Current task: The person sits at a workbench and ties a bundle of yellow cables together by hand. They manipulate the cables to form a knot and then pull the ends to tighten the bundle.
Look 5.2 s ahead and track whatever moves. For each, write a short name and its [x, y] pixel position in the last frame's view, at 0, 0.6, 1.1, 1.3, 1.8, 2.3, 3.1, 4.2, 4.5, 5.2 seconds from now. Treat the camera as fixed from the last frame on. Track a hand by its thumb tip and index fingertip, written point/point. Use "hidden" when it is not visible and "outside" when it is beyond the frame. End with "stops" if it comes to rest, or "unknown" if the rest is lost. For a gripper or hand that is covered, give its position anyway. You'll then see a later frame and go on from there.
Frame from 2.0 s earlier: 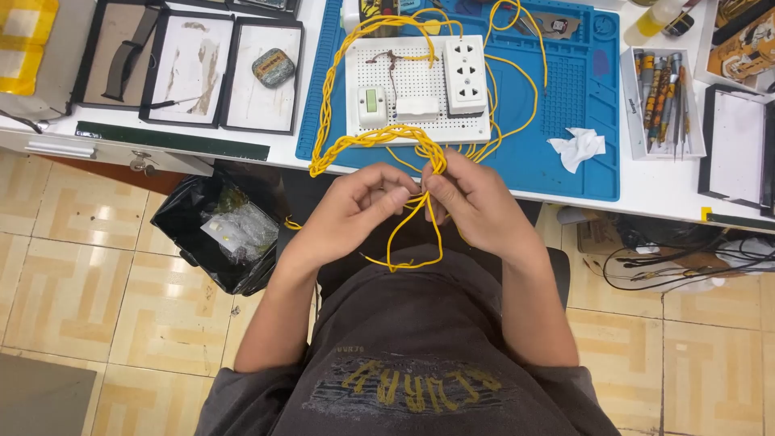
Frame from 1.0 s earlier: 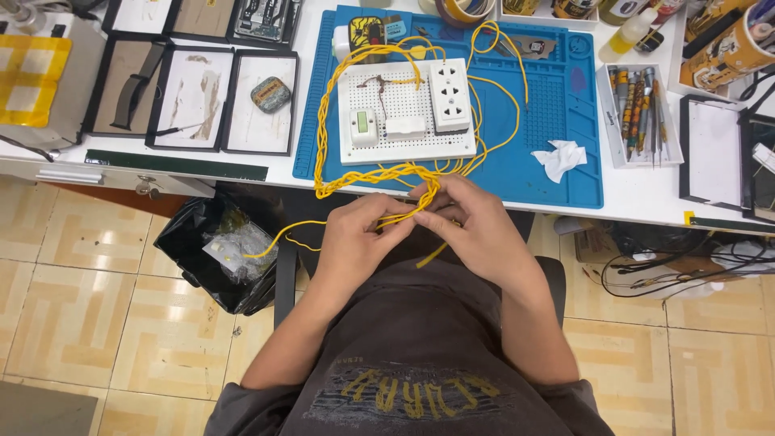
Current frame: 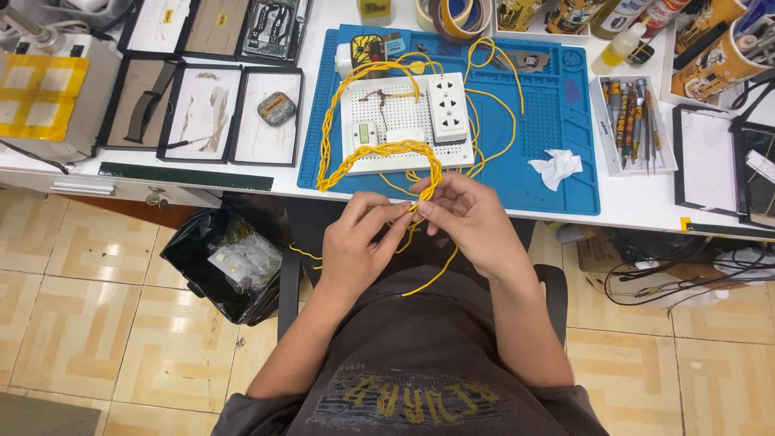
braided yellow cable bundle: [434, 167] [433, 163] [424, 165] [427, 165] [434, 163] [430, 172] [429, 178] [423, 176] [417, 168] [396, 168]
left hand: [407, 214]/[407, 207] [415, 224]/[410, 208] [402, 217]/[411, 209] [403, 215]/[408, 205] [389, 210]/[403, 216] [406, 231]/[405, 207] [406, 229]/[407, 223] [414, 226]/[416, 216] [406, 223]/[410, 211] [383, 228]/[401, 218]
right hand: [420, 205]/[415, 186] [418, 204]/[415, 183] [410, 212]/[403, 195] [411, 207]/[405, 192] [415, 203]/[410, 195] [417, 216]/[412, 206] [412, 213]/[418, 204] [422, 228]/[418, 199] [422, 222]/[418, 204] [451, 252]/[440, 267]

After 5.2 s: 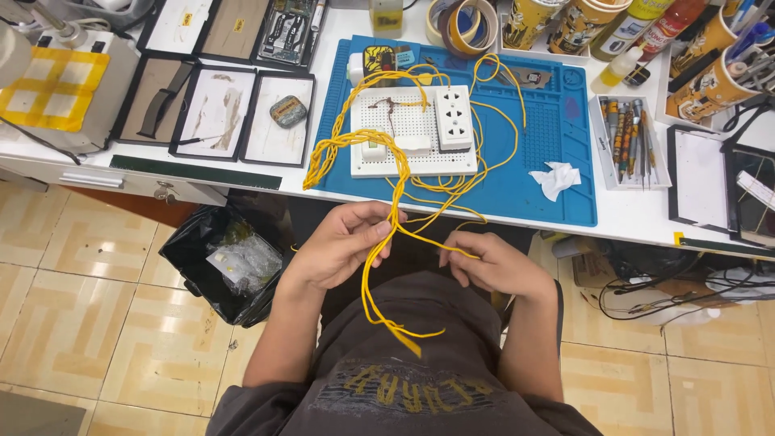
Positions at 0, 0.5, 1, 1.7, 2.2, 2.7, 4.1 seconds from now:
braided yellow cable bundle: [402, 167] [404, 163] [415, 163] [410, 161] [409, 159] [419, 153] [430, 151]
left hand: [388, 223]/[405, 215] [395, 221]/[408, 212] [399, 220]/[412, 209] [410, 216]/[414, 200] [404, 213]/[405, 192] [403, 212]/[415, 186] [420, 227]/[413, 192]
right hand: [452, 252]/[440, 266] [449, 283]/[449, 216] [408, 225]/[405, 217] [413, 211]/[416, 214] [417, 210]/[414, 210] [427, 207]/[423, 210] [422, 214]/[423, 210]

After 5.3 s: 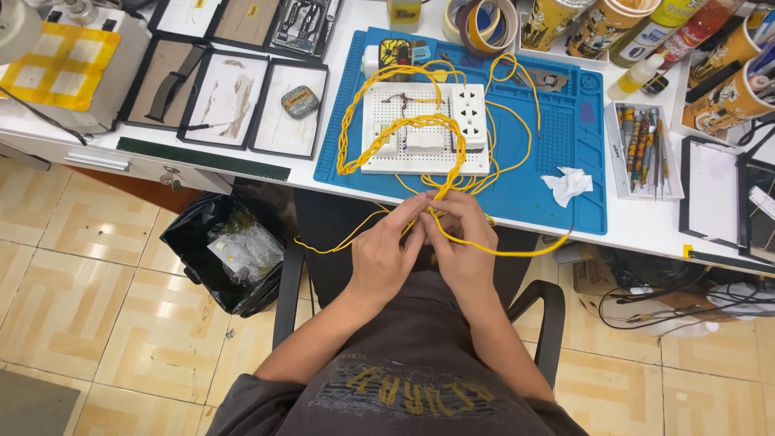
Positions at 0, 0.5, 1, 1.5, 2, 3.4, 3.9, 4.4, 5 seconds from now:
braided yellow cable bundle: [460, 148] [462, 149] [466, 151] [458, 158] [454, 157] [445, 168] [443, 163] [437, 169] [436, 175]
left hand: [422, 217]/[421, 195] [418, 221]/[410, 198] [414, 228]/[414, 200] [423, 234]/[427, 223] [430, 236]/[433, 226] [430, 224]/[433, 213] [426, 222]/[439, 212] [433, 238]/[435, 214] [429, 239]/[432, 222]
right hand: [427, 211]/[434, 204] [431, 209]/[426, 207] [434, 209]/[430, 211] [435, 225]/[436, 224] [436, 226]/[438, 222] [425, 235]/[441, 226] [425, 233]/[440, 223] [435, 237]/[434, 218] [433, 238]/[434, 220]

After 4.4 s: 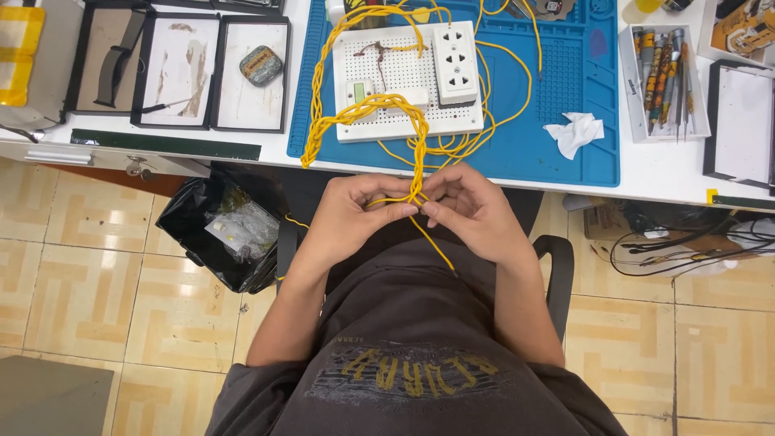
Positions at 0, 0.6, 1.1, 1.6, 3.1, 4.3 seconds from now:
braided yellow cable bundle: [421, 131] [421, 137] [407, 123] [424, 108] [446, 109] [457, 99]
left hand: [422, 210]/[423, 183] [419, 211]/[421, 192] [415, 207]/[411, 193] [411, 192]/[386, 164] [406, 203]/[418, 184] [407, 196]/[412, 202]
right hand: [425, 209]/[423, 187] [423, 209]/[424, 189] [435, 204]/[434, 208] [416, 202]/[418, 179] [410, 203]/[425, 189] [425, 187]/[426, 188]

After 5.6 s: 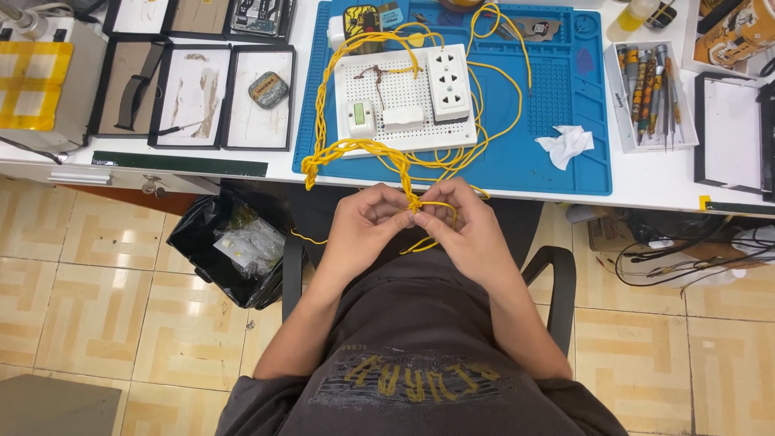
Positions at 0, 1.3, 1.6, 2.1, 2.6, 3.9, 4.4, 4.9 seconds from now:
braided yellow cable bundle: [398, 161] [406, 121] [414, 114] [427, 111] [409, 113] [433, 114] [444, 118] [456, 122]
left hand: [416, 216]/[414, 201] [405, 202]/[402, 196] [401, 199]/[398, 191] [403, 203]/[408, 184] [399, 199]/[400, 187] [406, 219]/[413, 199] [404, 211]/[392, 181] [409, 211]/[409, 192]
right hand: [418, 214]/[426, 199] [431, 204]/[419, 190] [427, 207]/[415, 192] [428, 205]/[412, 192] [422, 205]/[410, 195] [418, 214]/[422, 201] [416, 218]/[415, 204] [414, 214]/[422, 197]

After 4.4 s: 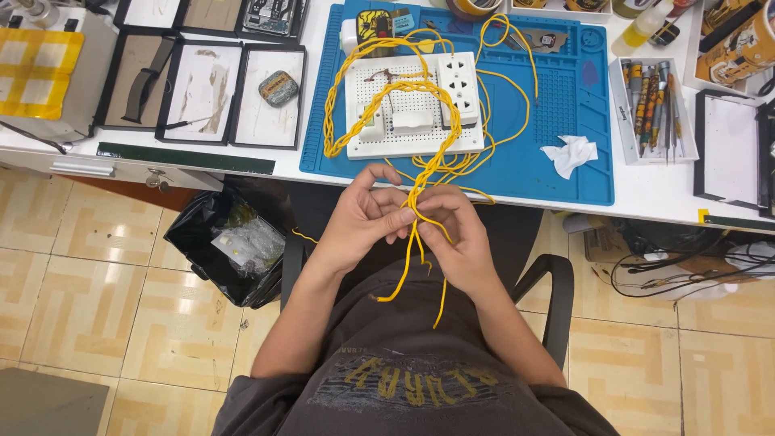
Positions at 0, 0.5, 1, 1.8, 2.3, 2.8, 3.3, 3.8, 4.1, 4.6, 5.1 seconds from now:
braided yellow cable bundle: [455, 124] [465, 128] [473, 133] [486, 133] [496, 139] [500, 136] [494, 123] [493, 122] [491, 123] [489, 122] [452, 128]
left hand: [412, 214]/[400, 184] [417, 213]/[416, 195] [409, 230]/[422, 201] [411, 209]/[425, 195] [413, 221]/[427, 209] [417, 211]/[419, 199] [420, 202]/[412, 195] [412, 199]/[391, 187] [417, 198]/[373, 174] [414, 201]/[390, 189] [404, 222]/[402, 212]
right hand: [424, 221]/[423, 206] [420, 217]/[428, 200] [418, 216]/[419, 199] [443, 202]/[421, 186] [425, 217]/[413, 204] [425, 219]/[426, 198] [440, 193]/[433, 183] [442, 189]/[434, 180] [443, 189]/[435, 181] [436, 197]/[431, 187] [419, 215]/[415, 219]

